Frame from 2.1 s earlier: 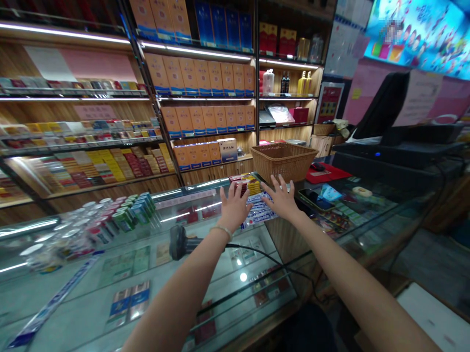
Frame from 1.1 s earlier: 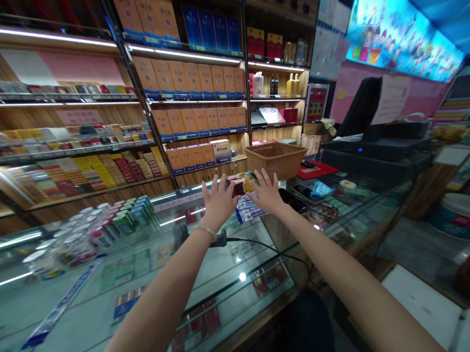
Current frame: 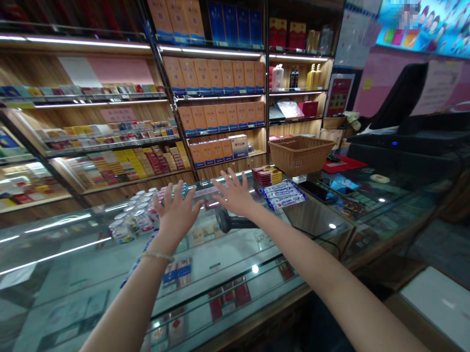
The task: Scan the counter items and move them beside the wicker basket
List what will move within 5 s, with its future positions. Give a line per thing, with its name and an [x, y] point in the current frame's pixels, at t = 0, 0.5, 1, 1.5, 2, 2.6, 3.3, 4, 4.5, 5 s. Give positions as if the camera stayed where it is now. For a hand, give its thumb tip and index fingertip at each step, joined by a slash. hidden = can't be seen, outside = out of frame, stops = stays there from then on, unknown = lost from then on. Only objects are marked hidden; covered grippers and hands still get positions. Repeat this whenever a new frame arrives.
long blue and white snack packet: [142, 255] [142, 255] [142, 255] [142, 255] [145, 257] [152, 243] [206, 202] [224, 194] stops
left hand: [201, 201]/[196, 189] [166, 218]/[162, 205] [145, 242]/[139, 229] [135, 262]/[130, 258] [130, 269]/[130, 273] [140, 255]/[138, 260] [192, 211]/[190, 212] [212, 202]/[212, 202] [215, 204]/[215, 203] [216, 205]/[216, 199]
right hand: [215, 197]/[213, 180] [184, 210]/[183, 192] [161, 232]/[158, 215] [153, 241]/[148, 231] [162, 243]/[162, 239] [170, 224]/[170, 226] [221, 196]/[220, 194] [238, 193]/[237, 187] stops

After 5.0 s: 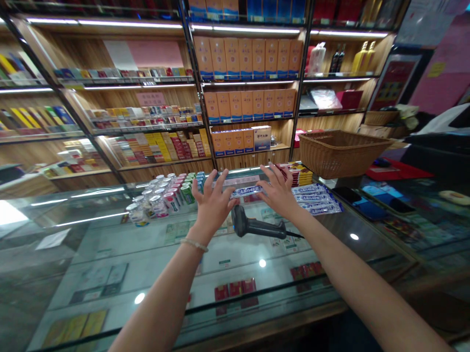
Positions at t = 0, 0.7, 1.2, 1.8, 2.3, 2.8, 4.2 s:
long blue and white snack packet: [245, 191] [246, 193] [248, 192] [246, 189] [250, 189] [255, 185] [244, 180]
black handheld barcode scanner: [257, 226] [257, 226] [257, 226] [257, 226] [250, 223] [276, 212] [257, 221]
left hand: [234, 200]/[235, 194] [234, 198]/[234, 200] [235, 198]/[239, 193] [229, 198]/[233, 193] [230, 198]/[233, 193] [234, 197]/[239, 191] [230, 190]/[234, 185]
right hand: [258, 192]/[257, 186] [257, 192]/[258, 190] [257, 193]/[257, 193] [253, 216]/[255, 193] [245, 235]/[250, 218] [276, 227]/[275, 212] [258, 231]/[255, 214]

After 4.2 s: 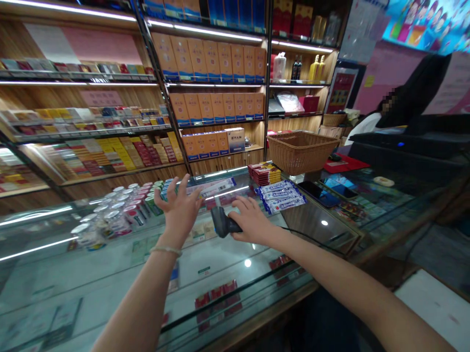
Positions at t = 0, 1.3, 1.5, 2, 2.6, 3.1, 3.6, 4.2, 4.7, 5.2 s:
long blue and white snack packet: [216, 186] [243, 186] [256, 181] [271, 181] [279, 180] stops
black handheld barcode scanner: [231, 225] [239, 219] stops
left hand: [201, 198]/[205, 192] [227, 192]/[231, 187] [240, 190]/[243, 186] [256, 188]/[258, 185] [269, 184]/[266, 185] [268, 181]/[265, 186] [270, 185]/[263, 191] [270, 188]/[266, 194] [269, 193]/[265, 195] [269, 194]/[265, 194]
right hand: [233, 235]/[229, 219] [256, 187]/[254, 177] [266, 183]/[266, 177] [280, 181]/[280, 179] [291, 175]/[289, 175] [291, 176]/[289, 177] [290, 181]/[289, 183] [290, 185]/[291, 186] stops

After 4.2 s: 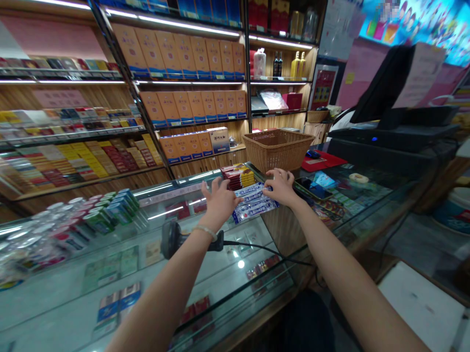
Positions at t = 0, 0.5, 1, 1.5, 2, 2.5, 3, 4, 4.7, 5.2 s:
left hand: [239, 196]/[236, 202] [239, 201]/[235, 204] [239, 202]/[236, 202] [239, 202]/[237, 198] [244, 214]/[239, 198] [246, 222]/[241, 202] [245, 216]/[242, 201] [241, 206]/[240, 194] [244, 202]/[239, 185] [245, 200]/[238, 183]
right hand: [264, 190]/[264, 191] [265, 193]/[265, 192] [265, 193]/[266, 191] [264, 192]/[263, 189] [265, 206]/[263, 194] [270, 214]/[264, 197] [270, 210]/[264, 196] [265, 199]/[263, 191] [260, 194]/[256, 180] unknown

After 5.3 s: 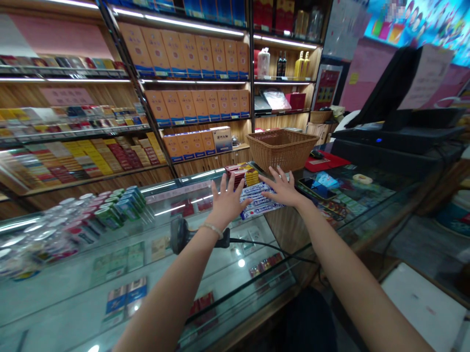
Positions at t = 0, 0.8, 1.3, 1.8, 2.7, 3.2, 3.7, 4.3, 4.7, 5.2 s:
left hand: [250, 197]/[243, 180] [240, 193]/[232, 174] [232, 194]/[224, 173] [219, 192]/[211, 172] [187, 200]/[178, 179] [147, 209]/[137, 188] [123, 224]/[108, 205] [121, 235]/[107, 217] [121, 239]/[108, 220] [122, 240]/[106, 221]
right hand: [262, 192]/[259, 176] [250, 185]/[249, 165] [241, 185]/[240, 165] unknown

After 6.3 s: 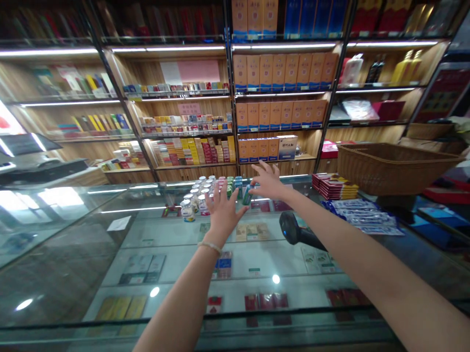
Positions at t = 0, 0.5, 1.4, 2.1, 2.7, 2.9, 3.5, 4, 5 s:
small teal gum pack: [253, 186] [265, 198] [271, 202] [268, 203] [264, 203] [264, 203] [264, 202] stops
left hand: [245, 206]/[238, 191] [259, 207]/[254, 201] [261, 207]/[258, 203] [258, 209]/[257, 205] [254, 208]/[252, 204] [254, 209]/[253, 205] [255, 207]/[253, 203] [257, 208]/[255, 204] [259, 208]/[256, 204]
right hand: [248, 192]/[251, 189] [272, 192]/[272, 190] [286, 209]/[283, 190] [298, 239]/[299, 225] [304, 239]/[300, 229] [300, 246]/[298, 236] [304, 236]/[302, 226] [296, 240]/[297, 230] [279, 203]/[278, 198]

